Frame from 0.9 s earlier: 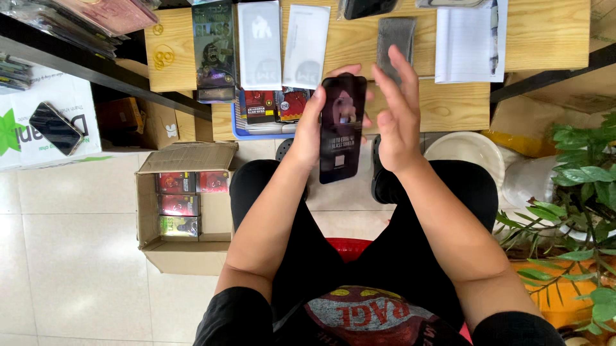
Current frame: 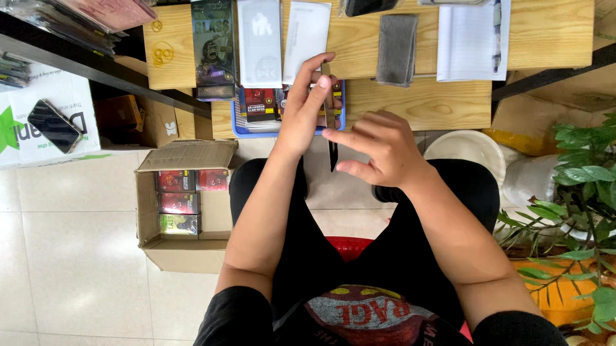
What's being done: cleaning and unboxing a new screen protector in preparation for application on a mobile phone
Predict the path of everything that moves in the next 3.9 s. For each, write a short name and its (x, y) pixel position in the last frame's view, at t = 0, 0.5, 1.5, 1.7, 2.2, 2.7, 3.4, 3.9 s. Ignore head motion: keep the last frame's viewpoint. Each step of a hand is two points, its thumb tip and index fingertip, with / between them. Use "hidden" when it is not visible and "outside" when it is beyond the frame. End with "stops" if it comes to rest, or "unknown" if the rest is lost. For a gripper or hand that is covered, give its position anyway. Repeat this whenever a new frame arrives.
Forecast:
black screen protector with printed backing: (330, 120) (342, 128) (333, 115) (350, 124) (367, 129) (364, 118) (400, 122) (389, 127)
left hand: (324, 76)/(330, 57) (341, 92)/(354, 73) (330, 80)/(327, 57) (344, 95)/(351, 68) (379, 138)/(379, 85) (384, 138)/(371, 73) (343, 104)/(351, 59) (350, 106)/(367, 90)
right hand: (333, 167)/(324, 135) (349, 143)/(339, 109) (329, 158)/(345, 91) (339, 140)/(361, 78) (371, 119)/(386, 66) (380, 106)/(385, 63) (447, 89)/(411, 41) (432, 82)/(393, 63)

